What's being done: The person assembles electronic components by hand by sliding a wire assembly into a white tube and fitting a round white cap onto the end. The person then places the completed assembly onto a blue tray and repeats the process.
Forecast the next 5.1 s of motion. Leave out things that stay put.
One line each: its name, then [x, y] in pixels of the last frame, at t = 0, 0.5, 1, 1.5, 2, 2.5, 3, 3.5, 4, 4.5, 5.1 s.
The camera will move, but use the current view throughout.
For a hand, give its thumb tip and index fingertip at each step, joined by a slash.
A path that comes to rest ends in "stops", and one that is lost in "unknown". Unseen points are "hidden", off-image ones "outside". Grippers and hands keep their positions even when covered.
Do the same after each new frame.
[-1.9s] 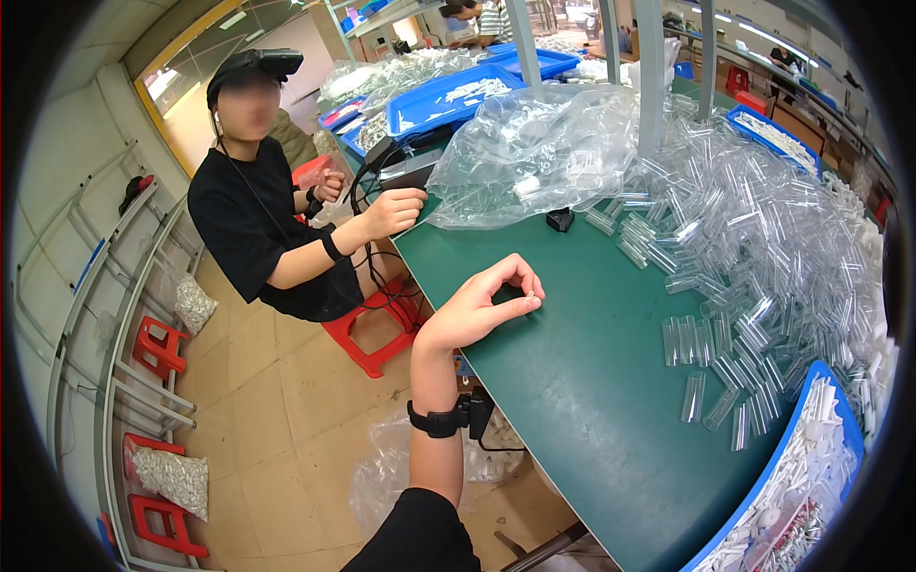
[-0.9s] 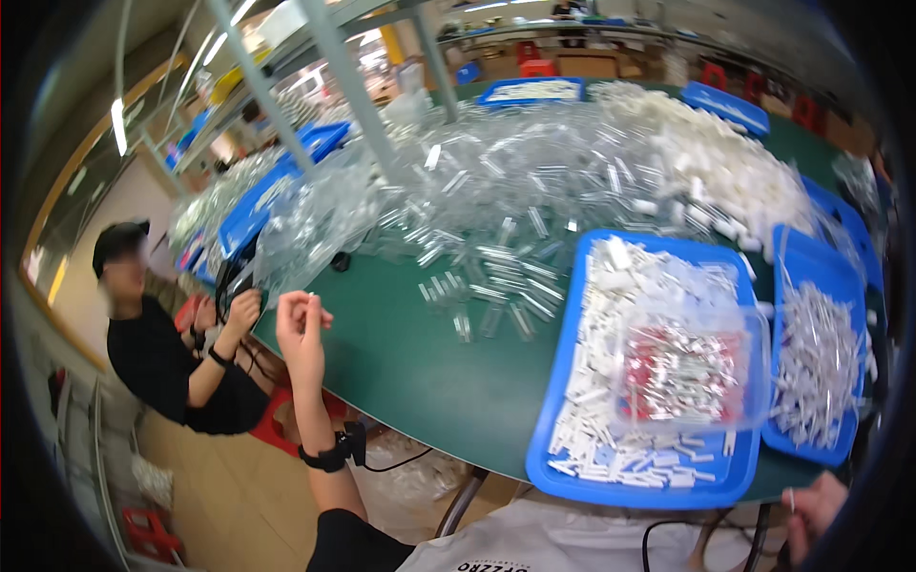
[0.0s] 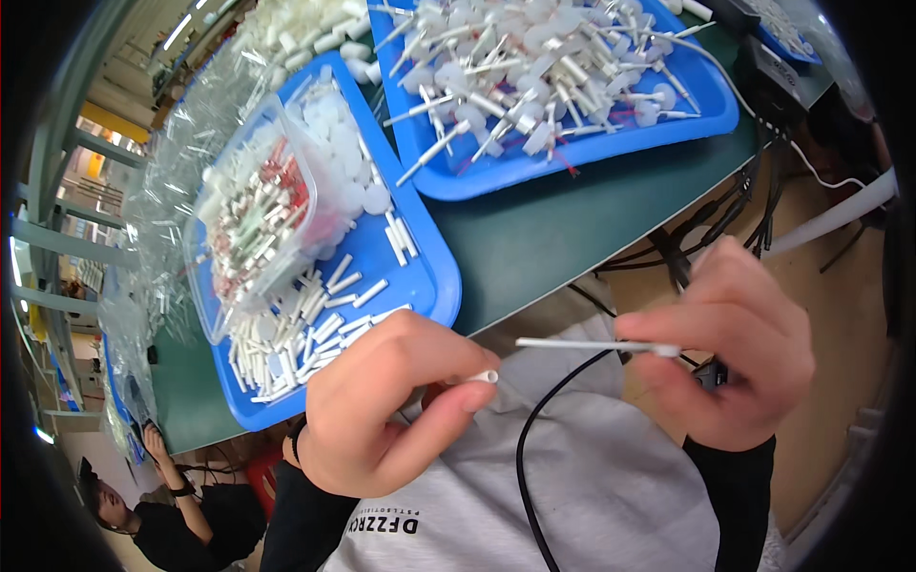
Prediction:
white tube: [485, 378] [480, 397] [488, 388] [502, 394] [527, 411] [547, 406] [554, 378] [559, 353] hidden hidden hidden
wire assembly with red leads: [601, 345] [575, 393] [574, 389] [558, 408] [553, 411] [570, 406] [577, 399] [551, 353] hidden hidden hidden
left hand: [479, 388]/[477, 366] [441, 398]/[461, 383] [442, 392]/[465, 379] [462, 398]/[475, 379] [494, 415]/[500, 400] [516, 420]/[509, 400] [510, 431]/[527, 391] [379, 378]/[348, 335] [254, 333]/[228, 314] [259, 336]/[224, 306] [257, 345]/[216, 302]
right hand: [633, 364]/[627, 326] [610, 396]/[585, 366] [605, 396]/[597, 366] [570, 418]/[568, 398] [541, 422]/[533, 384] [554, 414]/[548, 380] [570, 414]/[558, 390] [573, 356]/[563, 347] [515, 315]/[516, 301] [446, 327]/[448, 317] [508, 363]/[512, 353]

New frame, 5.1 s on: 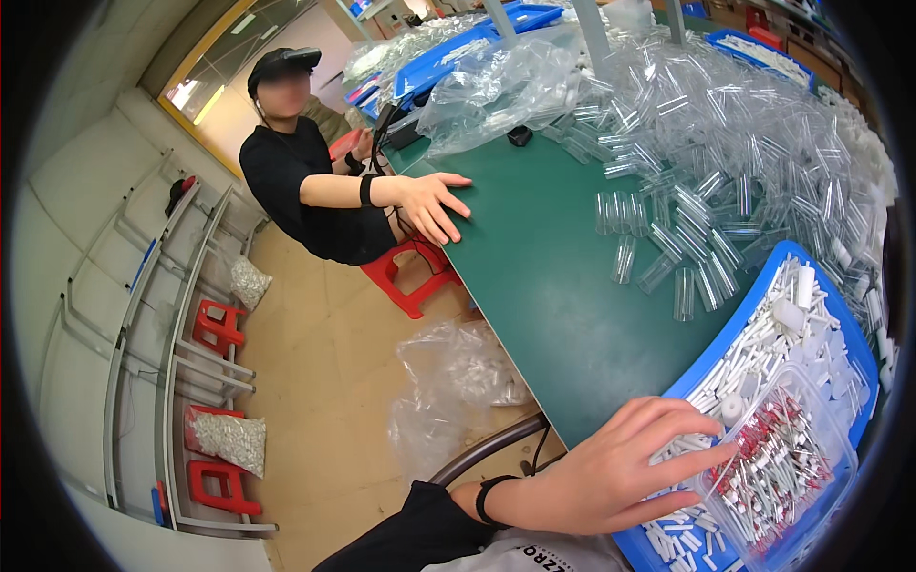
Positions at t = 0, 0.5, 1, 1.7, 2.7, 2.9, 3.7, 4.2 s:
left hand: [684, 499]/[727, 443] [472, 304]/[388, 182] [387, 145]/[357, 116] [375, 137]/[358, 111] [507, 467]/[504, 442] [508, 463]/[506, 441] [532, 449]/[545, 407] [554, 461]/[574, 425]
right hand: [621, 565]/[628, 560] [670, 551]/[675, 546] [693, 521]/[700, 514] [695, 495]/[705, 489] [690, 536]/[699, 532] [705, 547]/[714, 544] outside outside

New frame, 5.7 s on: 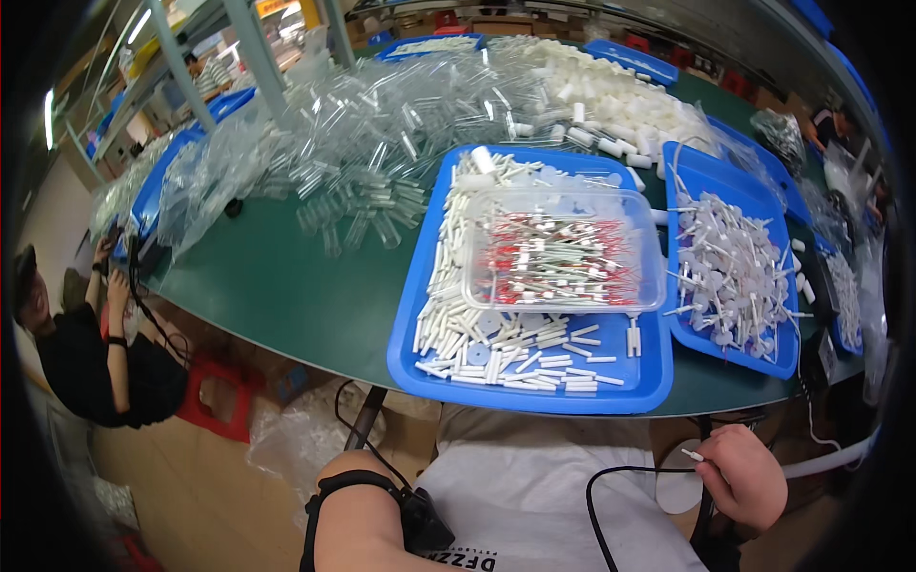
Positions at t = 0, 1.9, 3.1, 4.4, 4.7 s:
white tube: [696, 456] [680, 430] [668, 437] [700, 399] [702, 397]
wire assembly with red leads: [693, 455] [677, 426] [664, 432] [697, 392] [702, 389]
right hand: [699, 474]/[699, 461] [685, 441]/[678, 438] [673, 453]/[675, 449] [697, 417]/[703, 409] [700, 414]/[702, 403]

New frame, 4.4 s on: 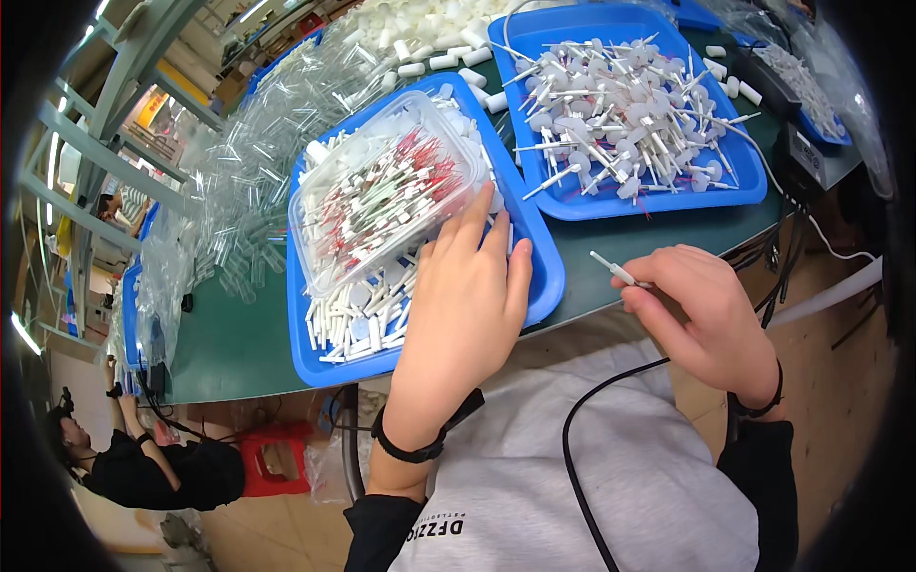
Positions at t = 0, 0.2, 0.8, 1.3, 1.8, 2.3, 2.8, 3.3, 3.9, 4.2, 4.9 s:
white tube: [623, 275] [622, 272] [661, 278] [653, 318] [647, 317] [650, 335] [645, 340] [635, 361] [592, 361] [571, 360] hidden
wire assembly with red leads: [614, 269] [616, 263] [633, 300] [622, 330] [619, 328] [621, 340] [611, 343] [598, 361] [559, 367] [560, 364] hidden
round white cap: hidden [495, 219] [511, 344] [506, 352] [522, 351] [519, 351] [513, 354] [530, 360] [537, 372] [537, 376] hidden
left hand: [520, 247]/[500, 217] [515, 250]/[506, 229] [520, 374]/[490, 354] [500, 390]/[478, 320] [522, 390]/[503, 325] [515, 377]/[502, 320] [509, 376]/[501, 324] [531, 391]/[514, 341] [539, 385]/[525, 362] [537, 382]/[524, 365] [457, 302]/[447, 281]
right hand: [630, 298]/[633, 285] [629, 293]/[624, 280] [607, 324]/[586, 302] [580, 352]/[572, 323] [576, 357]/[570, 324] [585, 354]/[573, 340] [587, 355]/[577, 336] [586, 370]/[579, 355] [573, 370]/[573, 349] [566, 377]/[556, 356] [634, 117]/[629, 80]

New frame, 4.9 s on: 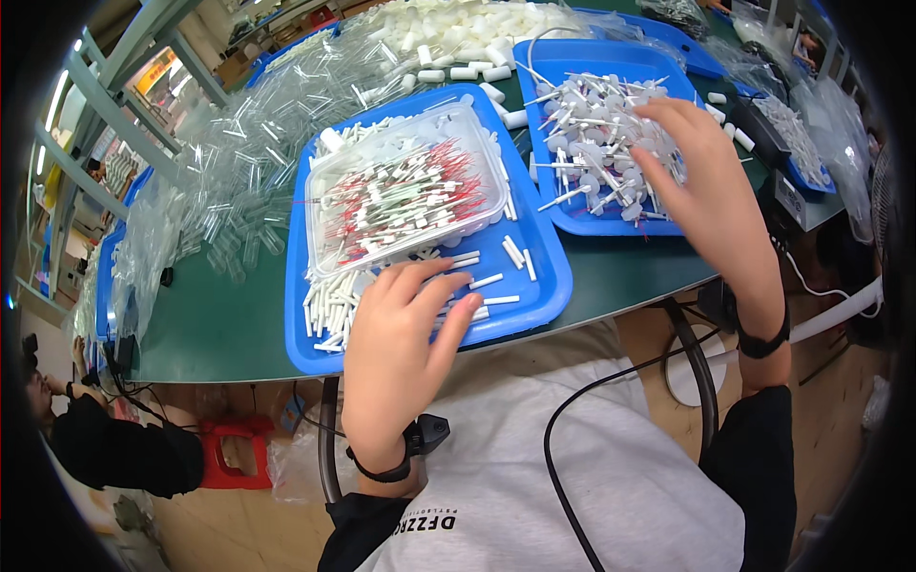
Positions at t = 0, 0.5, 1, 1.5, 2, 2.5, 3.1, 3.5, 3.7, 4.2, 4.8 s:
white tube: hidden hidden hidden [466, 270] [481, 315] [504, 329] [533, 339] [531, 346] [540, 355] [513, 343] [515, 338]
wire assembly with red leads: hidden hidden [445, 143] [573, 245] [540, 315] [545, 316] [553, 337] [551, 346] [553, 355] [511, 342] [513, 340]
left hand: [467, 299]/[458, 279] [473, 287]/[466, 269] [486, 296]/[486, 272] [473, 282]/[470, 248] [471, 326]/[464, 308] [491, 338]/[494, 319] [517, 347]/[519, 328] [521, 355]/[519, 315] [530, 364]/[516, 280] [425, 288]/[422, 264] [366, 294]/[360, 278]
right hand: [648, 149]/[648, 116] [465, 183]/[450, 172] [465, 138]/[461, 128] [596, 263]/[574, 247] [587, 319]/[577, 298] [595, 310]/[581, 288] [559, 352]/[549, 300] [569, 363]/[549, 313] [570, 369]/[549, 325] [548, 357]/[548, 334] [549, 353]/[551, 330]

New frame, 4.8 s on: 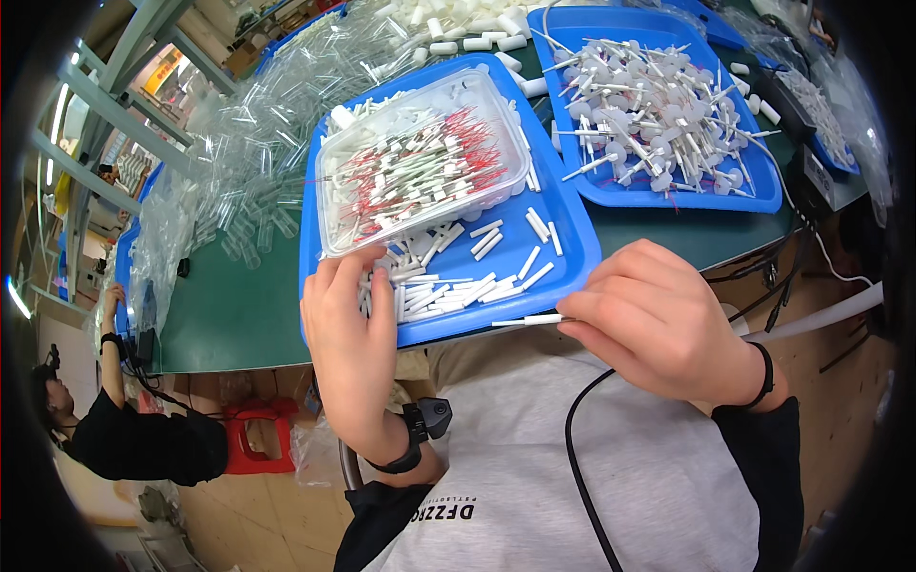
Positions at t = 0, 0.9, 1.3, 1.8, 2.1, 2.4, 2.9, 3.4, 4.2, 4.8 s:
white tube: [541, 319] [665, 342] [670, 324] [654, 334] [653, 323] [629, 353] [613, 342] [598, 332] hidden hidden
wire assembly with red leads: [538, 320] [634, 347] [643, 331] [628, 332] [626, 321] [606, 349] [572, 337] [578, 336] hidden hidden
round white cap: hidden [453, 316] [522, 343] [521, 325] [520, 327] [529, 316] [549, 337] [551, 351] hidden hidden
left hand: [383, 274]/[377, 257] [428, 327]/[460, 274] [492, 354]/[533, 300] [514, 340]/[531, 287] [506, 342]/[532, 290] [520, 336]/[529, 279] [543, 358]/[547, 303] [551, 368]/[543, 321] [425, 278]/[412, 257] [437, 276]/[425, 255]
right hand: [576, 334]/[579, 310] [593, 359]/[599, 325] [597, 357]/[603, 316] [585, 341]/[590, 313] [585, 334]/[595, 302] [570, 349]/[577, 322] [591, 342]/[595, 318] [571, 356]/[577, 329] [726, 127]/[737, 109] [424, 256]/[437, 217]

